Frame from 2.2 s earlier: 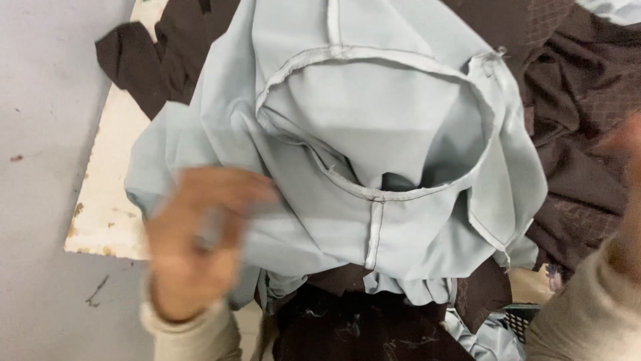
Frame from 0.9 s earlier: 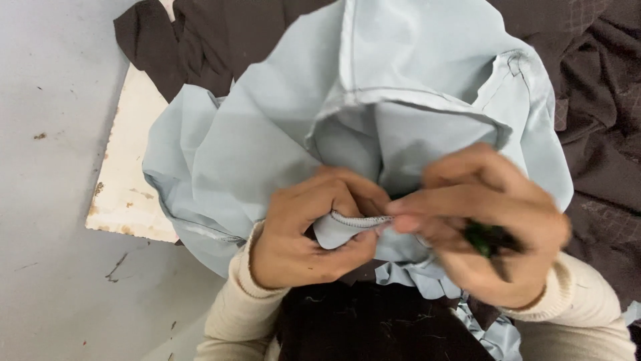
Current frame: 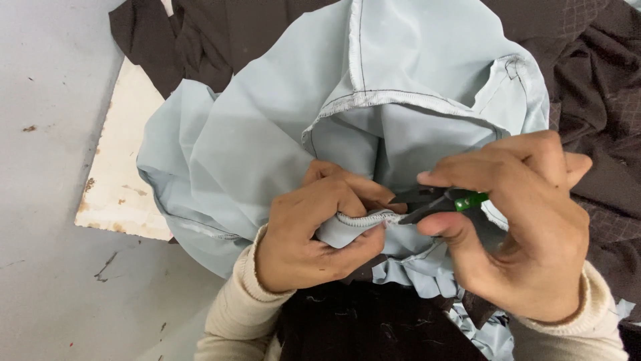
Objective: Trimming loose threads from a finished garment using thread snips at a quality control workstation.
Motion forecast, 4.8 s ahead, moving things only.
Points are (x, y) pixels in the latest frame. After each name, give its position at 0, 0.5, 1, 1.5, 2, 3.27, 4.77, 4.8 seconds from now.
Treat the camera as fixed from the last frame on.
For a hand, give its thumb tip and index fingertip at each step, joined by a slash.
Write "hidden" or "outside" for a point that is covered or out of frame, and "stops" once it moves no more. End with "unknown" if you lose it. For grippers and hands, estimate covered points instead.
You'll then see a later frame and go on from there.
light blue garment with dark stitching: (346, 140) (340, 136) (334, 132) (351, 136) (385, 149) (378, 155) stops
green and black thread snips: (449, 202) (473, 242) (444, 188) (463, 243) (515, 319) (570, 254) (477, 240) (472, 239)
left hand: (386, 223)/(350, 230) (385, 219)/(349, 225) (379, 214)/(343, 222) (411, 269)/(383, 220) (417, 242)/(368, 250) (408, 247)/(362, 231) (428, 251)/(373, 243) (429, 251)/(374, 243)
right hand: (420, 206)/(433, 188) (423, 250)/(415, 205) (434, 204)/(477, 145) (433, 255)/(433, 197) (451, 255)/(468, 247) (504, 309)/(523, 227) (464, 255)/(469, 230) (463, 253)/(469, 227)

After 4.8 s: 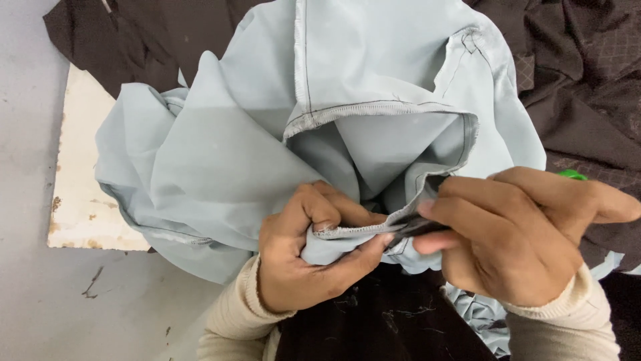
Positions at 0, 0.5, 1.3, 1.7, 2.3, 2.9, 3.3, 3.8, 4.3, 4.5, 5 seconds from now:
light blue garment with dark stitching: (320, 140) (321, 138) (322, 136) (316, 140) (313, 144) (314, 144) (307, 143) (309, 147) (312, 143) (315, 144) (314, 150)
green and black thread snips: (436, 221) (438, 213) (459, 230) (484, 307) (455, 239) (451, 230) (428, 216) (413, 221) (425, 224) (433, 229) (507, 235)
left hand: (391, 239)/(329, 238) (387, 234)/(323, 231) (378, 248)/(334, 235) (354, 239)/(345, 262) (340, 244)/(350, 262) (353, 240)/(353, 256) (331, 235)/(334, 255) (338, 238)/(340, 256) (314, 236)/(311, 227) (308, 247)/(297, 228) (289, 267)/(285, 234)
right hand: (426, 238)/(433, 207) (430, 207)/(435, 195) (428, 226)/(410, 202) (424, 261)/(423, 252) (394, 235)/(393, 225) (402, 235)/(396, 239) (424, 235)/(421, 201) (403, 230)/(407, 212) (383, 252)/(388, 199) (393, 250)/(400, 206) (466, 220)/(471, 215)

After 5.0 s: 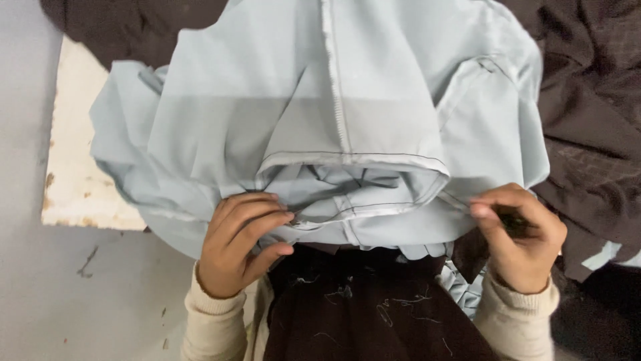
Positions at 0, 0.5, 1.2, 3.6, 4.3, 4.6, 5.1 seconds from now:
light blue garment with dark stitching: (320, 130) (325, 134) (316, 122) (326, 128) (346, 104) (344, 75) (334, 76)
green and black thread snips: (514, 223) (489, 222) (368, 227) outside outside outside (600, 24)
left hand: (293, 249)/(288, 216) (397, 210)/(389, 173) (315, 199)/(332, 217) (15, 197)/(111, 217) (536, 77)/(551, 57) (540, 66)/(575, 39) (532, 53)/(572, 2)
right hand: (472, 208)/(478, 203) (455, 204)/(457, 204) (347, 200)/(361, 187) (610, 148)/(633, 137) (581, 67)/(560, 46) (587, 63)/outside (570, 38)/outside

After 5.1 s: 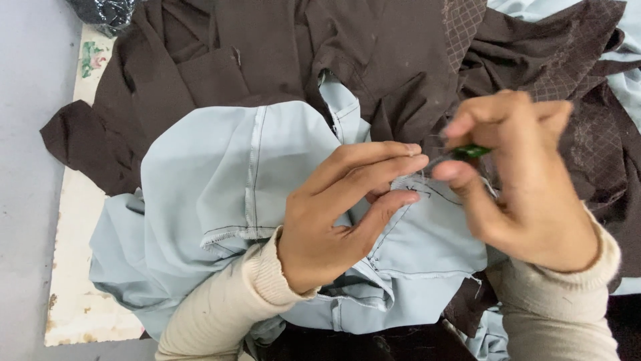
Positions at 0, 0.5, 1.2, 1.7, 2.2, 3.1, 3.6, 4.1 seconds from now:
light blue garment with dark stitching: (275, 211) (263, 214) (259, 220) (262, 219) (260, 222) (248, 230) (248, 217) (244, 216)
green and black thread snips: (461, 153) (504, 186) (502, 241) (466, 197) (506, 218) (417, 201) (438, 194) (417, 240)
left hand: (410, 190)/(417, 166) (391, 193)/(386, 189) (383, 193)/(382, 195) (384, 183)/(387, 187) (385, 187)/(386, 186) (346, 209)/(341, 195) (331, 198)/(331, 196) (319, 192)/(323, 195)
right hand: (444, 163)/(461, 127) (455, 167)/(434, 181) (432, 234)/(426, 213) (432, 209)/(437, 180) (462, 231)/(455, 193) (356, 207)/(360, 188) (390, 174)/(392, 180) (400, 232)/(386, 195)

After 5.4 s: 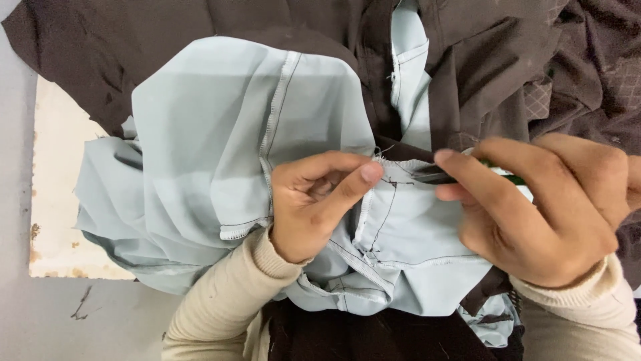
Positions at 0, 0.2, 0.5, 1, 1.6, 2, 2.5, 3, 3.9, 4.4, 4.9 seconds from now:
light blue garment with dark stitching: (265, 180) (266, 181) (264, 182) (267, 182) (263, 181) (262, 183) (267, 181) (266, 177) (262, 178) (266, 176) (317, 189)
green and black thread snips: (461, 175) (456, 176) (454, 176) (504, 247) (444, 192) (443, 196) (447, 245) (498, 239) (461, 200) (442, 202) (534, 176)
left hand: (374, 171)/(378, 169) (378, 172)/(378, 171) (377, 173)/(378, 171) (381, 177)/(386, 177) (378, 179)/(385, 177) (382, 180)/(387, 174) (394, 197)/(393, 180) (388, 195)/(359, 166) (376, 192)/(346, 145) (381, 194)/(357, 152) (253, 156)/(251, 117)
right hand: (449, 176)/(446, 154) (445, 182)/(446, 155) (444, 174)/(448, 154) (433, 203)/(454, 181) (432, 211)/(456, 166) (436, 213)/(455, 176) (405, 193)/(421, 189) (433, 199)/(443, 201) (457, 222)/(464, 175) (435, 200)/(439, 185) (459, 210)/(488, 177)

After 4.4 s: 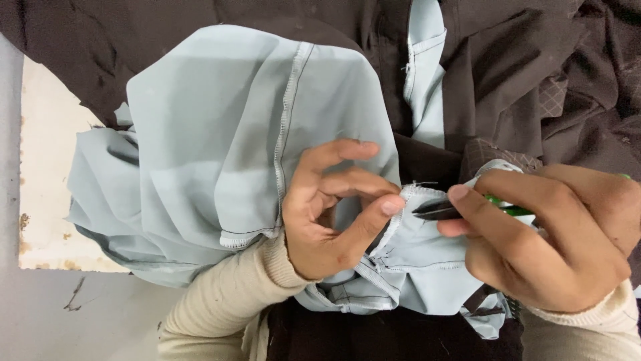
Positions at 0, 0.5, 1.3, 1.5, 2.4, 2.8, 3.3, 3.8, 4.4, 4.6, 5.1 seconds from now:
light blue garment with dark stitching: (272, 175) (324, 188) (457, 279) (555, 352) (414, 275) (447, 289) (458, 307) (458, 306) (475, 306) (429, 251) (397, 260)
green and black thread snips: (461, 208) (559, 182) outside outside outside outside outside outside outside (640, 225) outside
left hand: (396, 197)/(372, 151) (261, 156)/(257, 110) (599, 234)/(578, 217) outside/(620, 274) (568, 245)/(596, 221) (613, 237)/outside outside outside unknown
right hand: (452, 205)/(457, 189) (476, 214)/(507, 181) (587, 184)/(605, 178) outside (553, 247)/(594, 185) outside outside outside outside (535, 216)/(557, 195) outside

